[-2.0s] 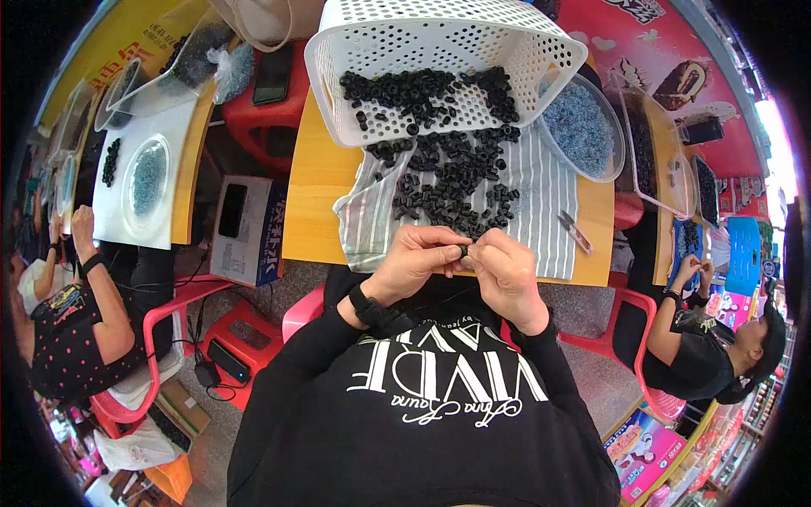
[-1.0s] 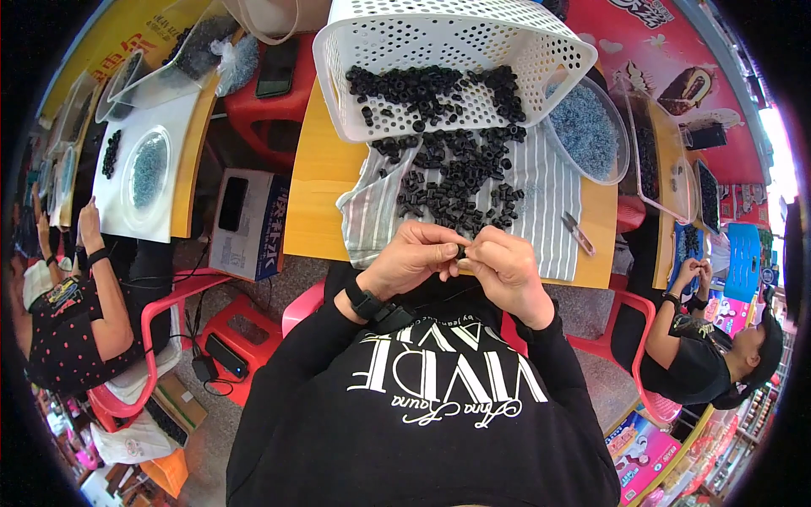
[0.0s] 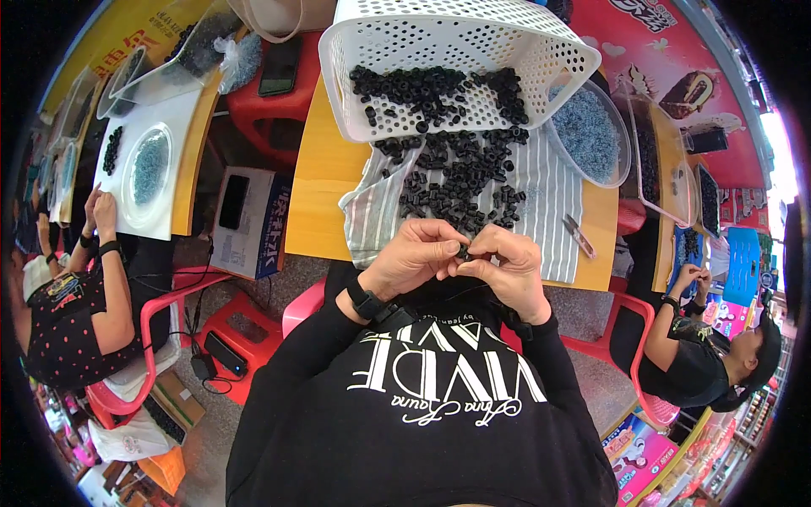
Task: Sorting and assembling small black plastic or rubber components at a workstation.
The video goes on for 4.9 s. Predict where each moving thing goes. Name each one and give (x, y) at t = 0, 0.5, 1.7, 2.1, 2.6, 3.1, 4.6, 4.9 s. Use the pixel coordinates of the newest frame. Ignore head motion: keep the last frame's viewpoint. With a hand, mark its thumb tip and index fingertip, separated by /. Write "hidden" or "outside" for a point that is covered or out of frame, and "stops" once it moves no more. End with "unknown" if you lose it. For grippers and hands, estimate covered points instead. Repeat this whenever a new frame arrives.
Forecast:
small black ring-shaped component: (463, 251) (466, 246) (465, 247) (464, 245) (457, 256) (456, 239) stops
pink-handled thread snips: (579, 236) (579, 236) (579, 236) (579, 236) (579, 236) (579, 236) (482, 239) (486, 242)
left hand: (454, 242)/(466, 240) (456, 242)/(467, 236) (457, 247)/(464, 238) (457, 248)/(468, 232) (450, 266)/(466, 252) (447, 240)/(464, 233) (452, 235)/(465, 221) (459, 239)/(470, 225)
right hand: (460, 266)/(472, 254) (472, 255)/(477, 251) (470, 255)/(476, 251) (468, 253)/(477, 251) (459, 268)/(484, 272) (552, 236)/(563, 233) (477, 266)/(480, 246) (474, 264)/(479, 257)

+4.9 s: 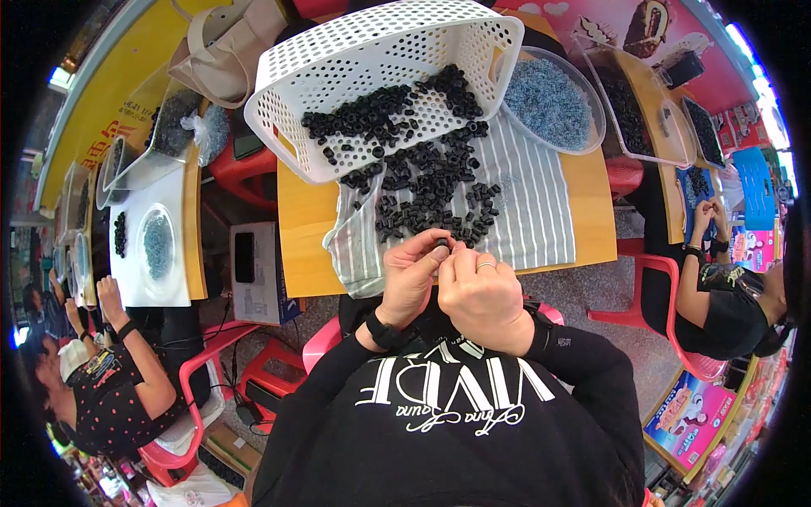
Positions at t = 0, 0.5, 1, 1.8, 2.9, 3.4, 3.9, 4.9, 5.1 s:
pink-handled thread snips: (454, 250) (463, 252) (472, 254) (565, 219) stops
left hand: (443, 249)/(450, 233) (440, 247)/(447, 229) (424, 245)/(437, 225) (457, 268)/(460, 245) (438, 259)/(452, 223) (437, 264)/(454, 234) (495, 307)/(500, 275) (491, 300)/(495, 260) (447, 272)/(435, 232)
right hand: (460, 271)/(464, 263) (464, 268)/(465, 254) (478, 262)/(480, 239) (509, 239)/(511, 225) (455, 261)/(449, 246) (453, 269)/(445, 258) (451, 290)/(446, 279) (444, 279)/(439, 267) (448, 273)/(441, 260)

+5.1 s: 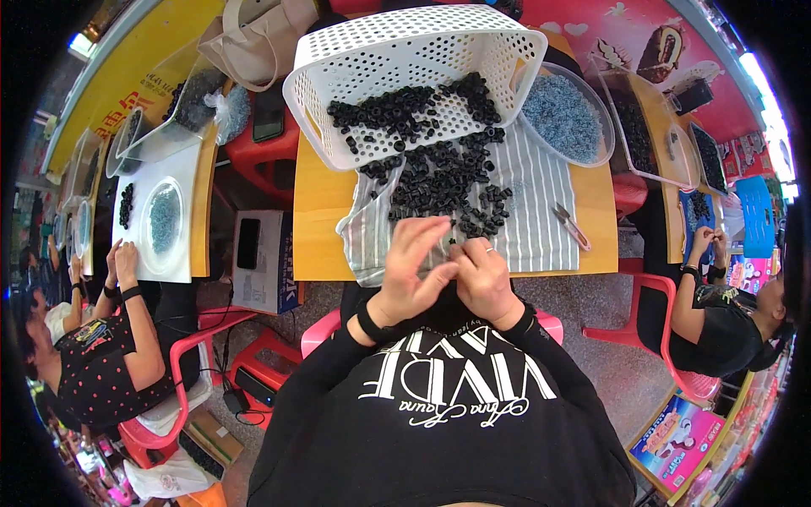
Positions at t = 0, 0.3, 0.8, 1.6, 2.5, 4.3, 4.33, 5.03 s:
small black ring-shaped component: hidden (467, 243) (463, 254) (450, 253) hidden (462, 262) (462, 261) (449, 247)
left hand: (456, 266)/(449, 226) (449, 263)/(446, 232) (456, 265)/(454, 251) (440, 259)/(443, 242) (473, 296)/(481, 276) (463, 269)/(466, 247) (463, 271)/(468, 248) (460, 257)/(461, 238)
right hand: (456, 270)/(450, 257) (471, 245)/(466, 238) (470, 252)/(464, 245) (453, 258)/(452, 249) (433, 274)/(430, 272) (467, 266)/(463, 232) (466, 264)/(463, 230) (575, 229)/(581, 223)

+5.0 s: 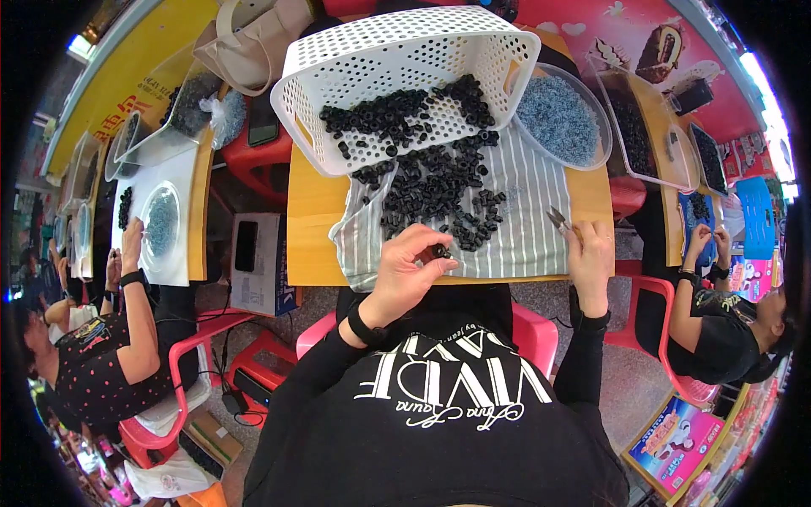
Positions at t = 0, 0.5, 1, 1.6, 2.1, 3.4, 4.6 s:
pink-handled thread snips: (565, 229) (578, 232) (448, 264) (449, 258) hidden hidden (576, 234)
left hand: (453, 263)/(453, 243) (442, 255)/(446, 244) (425, 258)/(434, 244) (430, 259)/(435, 238) (430, 253)/(438, 245) (437, 247)/(444, 239) (451, 266)/(453, 249)
right hand: (571, 233)/(577, 227) (585, 224)/(579, 219) (456, 271)/(454, 259) (460, 271)/(454, 256) (457, 278)/(453, 262) (457, 279)/(455, 265) (488, 259)/(493, 245)

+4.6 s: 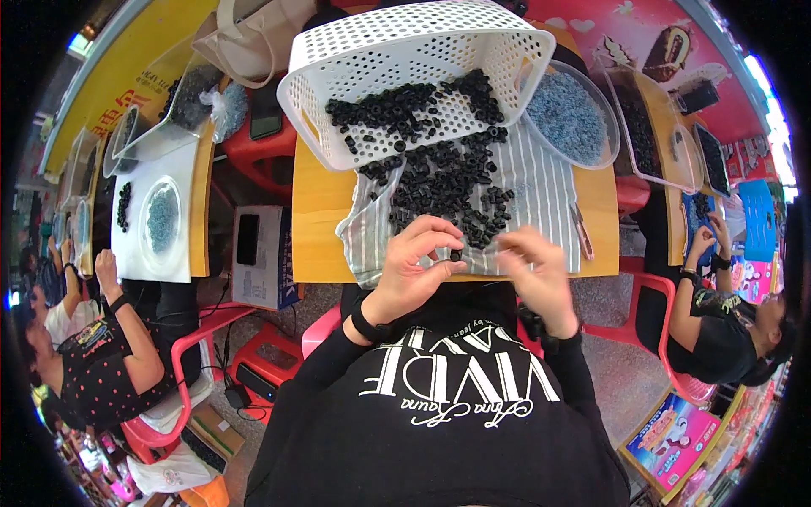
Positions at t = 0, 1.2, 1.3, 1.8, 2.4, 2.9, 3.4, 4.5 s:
left hand: (460, 263)/(462, 246) (450, 279)/(459, 259) (453, 278)/(460, 260) (462, 280)/(465, 263) (464, 274)/(463, 259) (449, 272)/(453, 259) (438, 256)/(442, 250) (445, 257)/(455, 246)
right hand: (496, 257)/(501, 242) (457, 263)/(449, 265) (457, 266)/(449, 268) (465, 265)/(458, 272) (482, 253)/(468, 266) (541, 228)/(537, 225) (506, 222)/(501, 216) (457, 271)/(459, 262)

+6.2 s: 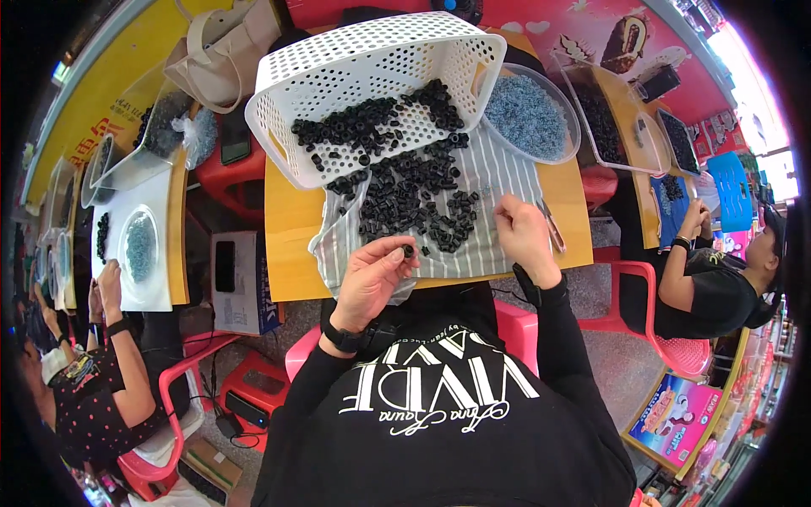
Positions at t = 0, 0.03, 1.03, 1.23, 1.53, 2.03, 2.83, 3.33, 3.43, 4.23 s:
right hand: (501, 215)/(501, 208) (503, 215)/(502, 209) (494, 220)/(494, 208) (468, 242)/(464, 230) (429, 257)/(418, 250) (425, 262)/(425, 258) (435, 257)/(430, 253) (417, 255)/(414, 246) (417, 254)/(414, 247) (415, 259)/(412, 255)

